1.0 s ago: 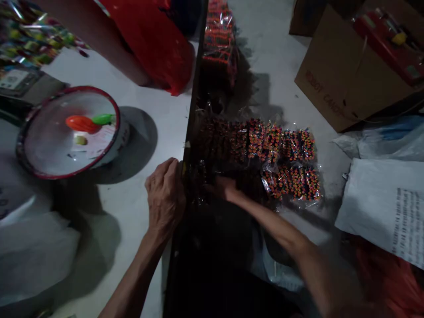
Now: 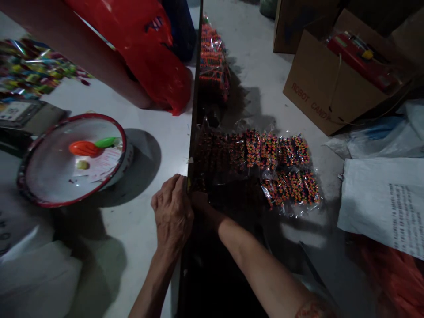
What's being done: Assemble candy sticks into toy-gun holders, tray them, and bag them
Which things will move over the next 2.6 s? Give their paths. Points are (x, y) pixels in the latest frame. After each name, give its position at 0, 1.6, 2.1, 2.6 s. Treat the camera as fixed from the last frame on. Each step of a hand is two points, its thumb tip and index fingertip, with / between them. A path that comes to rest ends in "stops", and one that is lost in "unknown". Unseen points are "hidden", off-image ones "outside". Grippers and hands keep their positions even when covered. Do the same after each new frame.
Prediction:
clear bag of toy-gun candies: hidden (210, 196) (303, 211) (293, 149)
right hand: (183, 202)/(187, 200) (208, 217)/(207, 215) (304, 202)/(309, 210) (294, 145)/(293, 147)

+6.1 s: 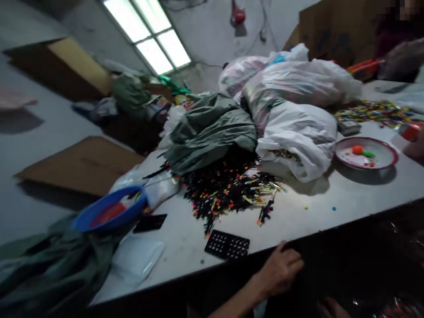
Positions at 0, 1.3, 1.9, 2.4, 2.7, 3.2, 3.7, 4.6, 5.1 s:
black perforated tray: (227, 246) (216, 245) (210, 235) stops
bunch of black toy guns with candy sticks: hidden (211, 230) (215, 228) (213, 223) (214, 234) (206, 246) (199, 240) (190, 227) (189, 229)
left hand: (296, 274)/(305, 268) (228, 241)/(213, 227) (223, 244)/(217, 228) (221, 235)/(223, 226) (216, 240)/(217, 235) unknown
right hand: (317, 299)/(318, 297) (215, 230)/(219, 230) (220, 231)/(220, 230) (208, 206)/(210, 210) (220, 220)/(218, 220) (219, 241)/(216, 239) (256, 187)/(256, 185) (212, 227)/(215, 229) (228, 213)/(228, 211)

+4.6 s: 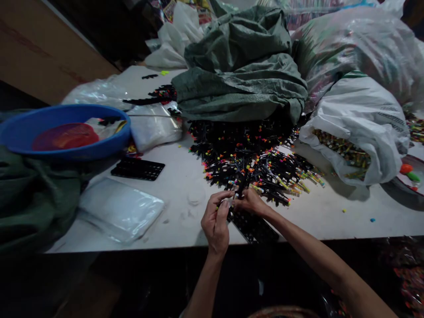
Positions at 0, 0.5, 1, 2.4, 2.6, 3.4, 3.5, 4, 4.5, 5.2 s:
bunch of black toy guns with candy sticks: (227, 203) (226, 207) (227, 208) hidden hidden (232, 225) (232, 227) (236, 223) (231, 217) (237, 218)
left hand: (225, 203)/(230, 195) (231, 202)/(231, 190) (230, 201)/(230, 190) (286, 195)/(280, 179) unknown
right hand: (233, 201)/(236, 203) (254, 190)/(251, 186) (287, 222)/(281, 220) (253, 195)/(251, 197) (253, 211)/(257, 207) (253, 210)/(251, 199) (268, 193)/(268, 185) (243, 206)/(242, 204) (275, 186)/(270, 185) (274, 209)/(272, 206)

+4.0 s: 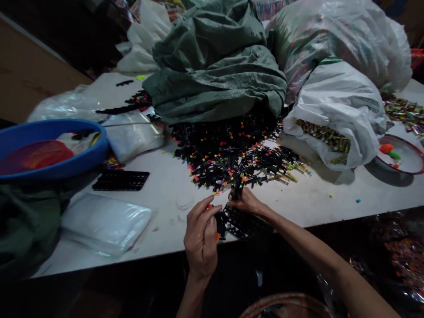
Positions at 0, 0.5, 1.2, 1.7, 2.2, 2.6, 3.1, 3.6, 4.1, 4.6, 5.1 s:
bunch of black toy guns with candy sticks: (216, 222) (211, 217) (216, 216) (220, 226) (221, 222) (222, 221) (219, 212) (225, 214) (218, 206) (219, 206) (227, 214)
black toy gun with candy stick: hidden hidden (249, 189) (229, 225) hidden hidden hidden hidden hidden hidden hidden
black toy gun with candy stick: hidden hidden hidden hidden (277, 171) (234, 200) hidden hidden hidden hidden hidden
black toy gun with candy stick: hidden hidden hidden hidden hidden hidden (270, 170) (242, 181) hidden hidden hidden
black toy gun with candy stick: hidden hidden hidden hidden hidden hidden hidden (268, 179) (264, 180) (251, 207) hidden
left hand: (212, 219)/(222, 207) (206, 218)/(212, 200) (214, 213)/(220, 196) (217, 215)/(220, 196) (223, 213)/(222, 195) (222, 215)/(222, 196) (231, 214)/(233, 198) (227, 215)/(232, 206) (228, 213)/(234, 194) (229, 215)/(235, 195) (234, 215)/(234, 194)
right hand: (230, 203)/(230, 202) (261, 180)/(257, 180) (262, 203)/(260, 200) (233, 229)/(230, 225) (287, 179)/(285, 178) (230, 214)/(230, 213) (282, 181)/(281, 178) (235, 202)/(237, 201) (272, 178)/(267, 177) (241, 227)/(240, 223) (289, 166)/(286, 164)

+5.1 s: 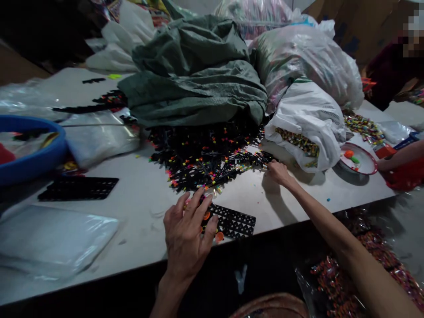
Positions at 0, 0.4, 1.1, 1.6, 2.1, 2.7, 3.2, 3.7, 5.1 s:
bunch of black toy guns with candy sticks: (206, 217) (206, 219) (212, 213) (211, 215) (208, 208) (208, 209) (212, 221) (203, 213) (209, 206)
black toy gun with candy stick: (262, 164) (240, 181) hidden hidden hidden hidden hidden hidden hidden
black toy gun with candy stick: hidden hidden (268, 160) (238, 184) hidden hidden hidden hidden hidden
black toy gun with candy stick: hidden hidden hidden hidden hidden (252, 193) (223, 224) hidden hidden
left hand: (213, 217)/(214, 197) (212, 218)/(213, 197) (223, 220)/(223, 197) (219, 221)/(222, 210) (214, 217)/(220, 194) (218, 216)/(224, 196) (225, 223)/(224, 200) (224, 224)/(230, 203) (224, 220)/(231, 197)
right hand: (269, 171)/(266, 170) (238, 202)/(240, 199) (272, 174)/(270, 169) (233, 205)/(233, 202) (247, 191)/(243, 184) (243, 218)/(241, 215) (230, 238)/(226, 231) (260, 168)/(261, 165) (235, 202)/(235, 198)

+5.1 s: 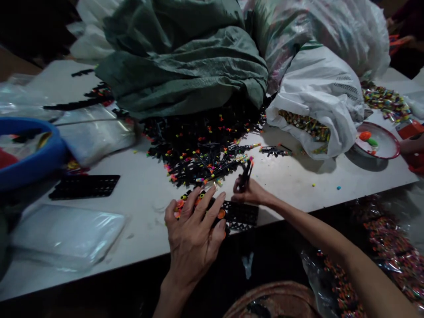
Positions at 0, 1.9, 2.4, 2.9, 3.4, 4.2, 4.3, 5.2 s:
bunch of black toy guns with candy sticks: (202, 207) hidden (202, 210) (189, 213) (180, 217) (194, 209) (195, 207) (197, 206)
black toy gun with candy stick: hidden hidden (272, 184) (241, 204) hidden hidden hidden hidden
black toy gun with candy stick: hidden hidden hidden hidden hidden (243, 174) (243, 174) (233, 180)

